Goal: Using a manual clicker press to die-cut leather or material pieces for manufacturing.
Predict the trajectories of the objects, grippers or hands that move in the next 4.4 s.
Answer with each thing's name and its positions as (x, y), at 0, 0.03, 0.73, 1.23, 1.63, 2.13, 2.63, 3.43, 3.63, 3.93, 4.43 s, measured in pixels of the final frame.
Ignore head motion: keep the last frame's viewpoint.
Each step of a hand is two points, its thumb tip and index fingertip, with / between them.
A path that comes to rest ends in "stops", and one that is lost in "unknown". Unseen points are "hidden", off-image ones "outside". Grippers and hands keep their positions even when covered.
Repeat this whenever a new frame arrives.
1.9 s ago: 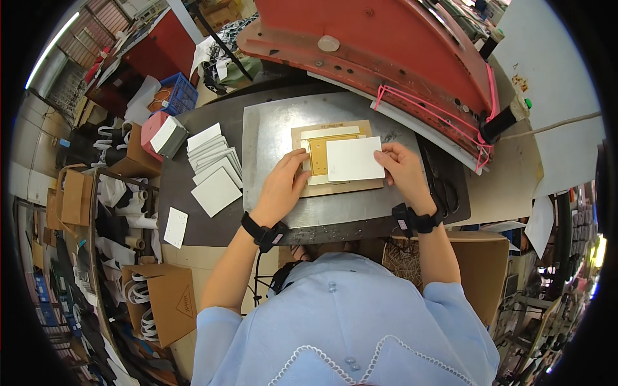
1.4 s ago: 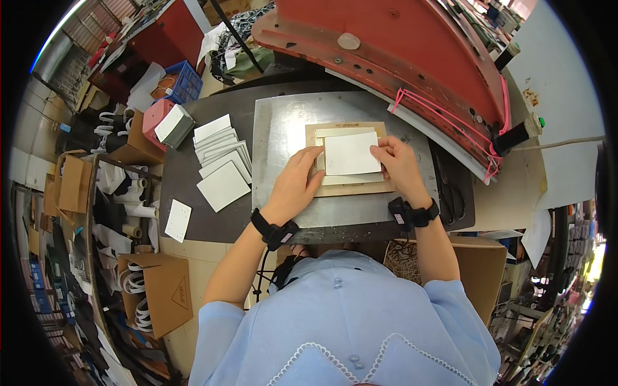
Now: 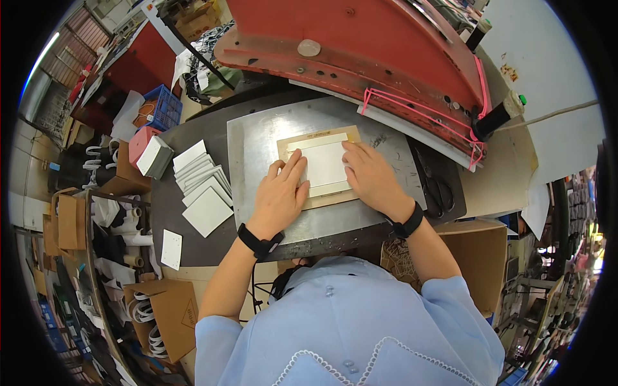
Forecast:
red swing-arm press head: (377, 63) (377, 63) (377, 63) (377, 59) (382, 71) (358, 144) (304, 146) (317, 142) (344, 120) (366, 94) (381, 60)
left hand: (305, 184)/(303, 159) (305, 184)/(303, 159) (293, 180)/(286, 155) (306, 243)/(312, 232) (344, 270)/(354, 255) (350, 301)/(333, 218) (165, 279)/(185, 226) (201, 313)/(230, 252) (346, 316)/(323, 233) (378, 263)/(388, 214) (315, 206)/(311, 177)
right hand: (347, 173)/(346, 157) (348, 172)/(346, 156) (379, 162)/(378, 144) (482, 106)/(490, 100) (464, 158)/(481, 136) (538, 153)/(530, 131) (507, 159)/(477, 144) (509, 145)/(481, 138) (525, 122)/(508, 106) (522, 182)/(486, 147) (512, 132)/(512, 116)

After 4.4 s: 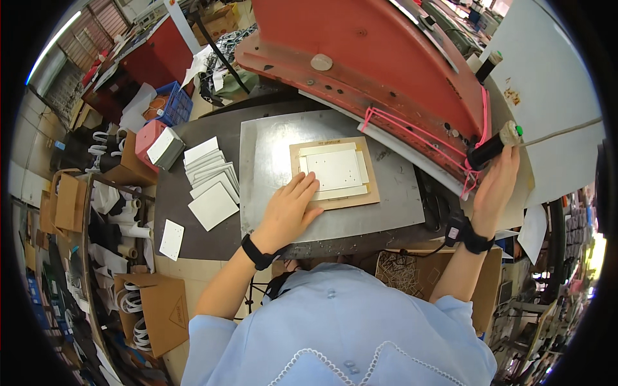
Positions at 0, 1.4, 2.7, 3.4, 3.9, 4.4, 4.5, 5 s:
white rectangular sheet: (334, 170) (333, 170) (316, 200) (171, 229) stops
white rectangular sheet: (213, 207) (213, 207) (213, 207) (213, 207) (210, 208) (185, 206) (167, 203) (343, 190)
thin white offcut frame: hidden hidden (326, 229) (403, 256) hidden hidden hidden hidden
left hand: (318, 210)/(316, 182) (318, 214)/(316, 183) (310, 227)/(308, 196) (163, 238)/(155, 222) (201, 208)/(185, 203) (172, 210)/(167, 201) (163, 212)/(163, 205) (302, 212)/(300, 192)
right hand: (508, 149)/(509, 135) (355, 160)/(362, 156) (351, 234)/(350, 225) (417, 234)/(415, 233) (421, 255)/(423, 243) (361, 242)/(358, 231) (346, 243)/(343, 231) (364, 192)/(363, 191)

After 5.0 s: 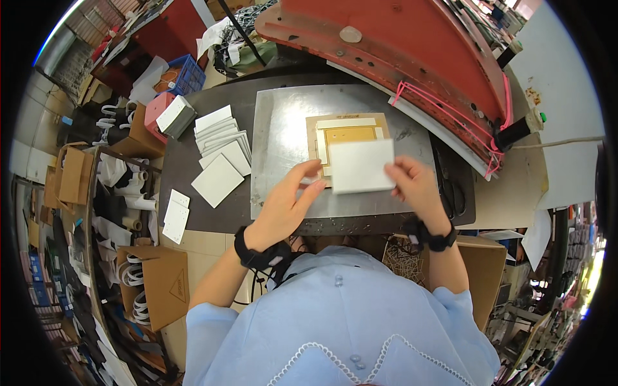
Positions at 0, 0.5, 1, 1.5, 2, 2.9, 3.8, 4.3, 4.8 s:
white rectangular sheet: (363, 166) (353, 144) stops
red swing-arm press head: (410, 56) (410, 56) (410, 56) (410, 56) (410, 59) (404, 115) (368, 98) (383, 102) (419, 81)
left hand: (320, 185)/(318, 165) (327, 164)/(326, 145) (331, 161)/(331, 140) (324, 157)/(321, 132) (319, 191)/(320, 177) (363, 273)/(383, 189) (212, 221)/(245, 207) (333, 285)/(352, 195) (339, 189)/(340, 167)
right hand: (384, 170)/(382, 169) (373, 142)/(374, 140) (373, 152)/(375, 138) (416, 142)/(428, 121) (513, 115)/(520, 111) (549, 166)/(544, 144) (504, 167)/(494, 155) (536, 137)/(526, 124) (523, 180)/(510, 142)

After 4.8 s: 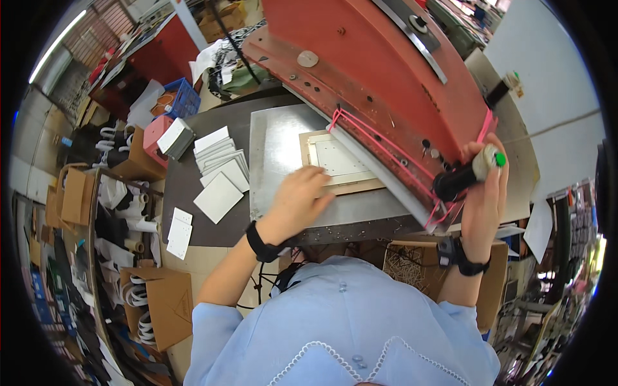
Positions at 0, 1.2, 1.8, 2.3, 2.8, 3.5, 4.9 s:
white rectangular sheet: (337, 158) (339, 153) (355, 234) (236, 178) (181, 227) stops
white rectangular sheet: (218, 198) (218, 198) (218, 198) (218, 198) (218, 198) (212, 182) (343, 156)
red swing-arm press head: (396, 92) (389, 71) stops
thin white offcut frame: hidden hidden (343, 204) (364, 213) (460, 258) hidden hidden
left hand: (332, 198)/(331, 178) (324, 192)/(319, 162) (338, 234)/(348, 197) (228, 185)/(230, 171) (176, 214)/(164, 204) (190, 185)/(191, 190) (325, 186)/(324, 166)
right hand: (502, 169)/(487, 137) (357, 154)/(361, 151) (375, 189)/(368, 182) (390, 197)/(386, 191) (469, 239)/(472, 231) (353, 210)/(349, 203) (360, 153)/(361, 148)

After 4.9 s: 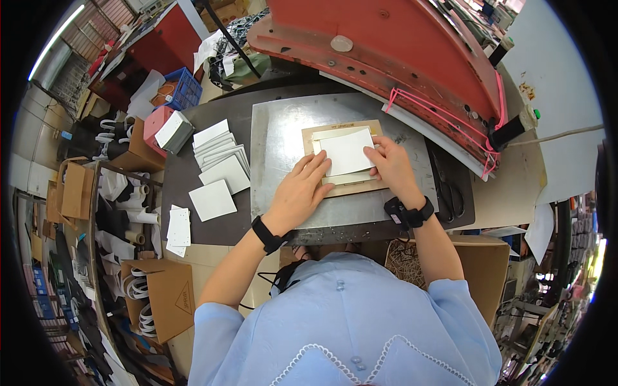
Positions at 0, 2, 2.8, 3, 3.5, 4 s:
white rectangular sheet: (348, 152) (312, 197) (284, 228) (282, 243) (277, 241) hidden
wooden cutting die board: (346, 158) (311, 195) (283, 224) (282, 242) (282, 241) (151, 239)
left hand: (329, 185)/(328, 163) (280, 212)/(260, 185) (257, 250)/(257, 249) (258, 268)/(253, 262) (254, 261)/(255, 256) (182, 257)/(194, 239)
right hand: (366, 149)/(367, 144) (345, 211)/(353, 185) (321, 237)/(323, 207) (318, 250)/(319, 223) (314, 247)/(312, 220) (333, 201)/(339, 168)

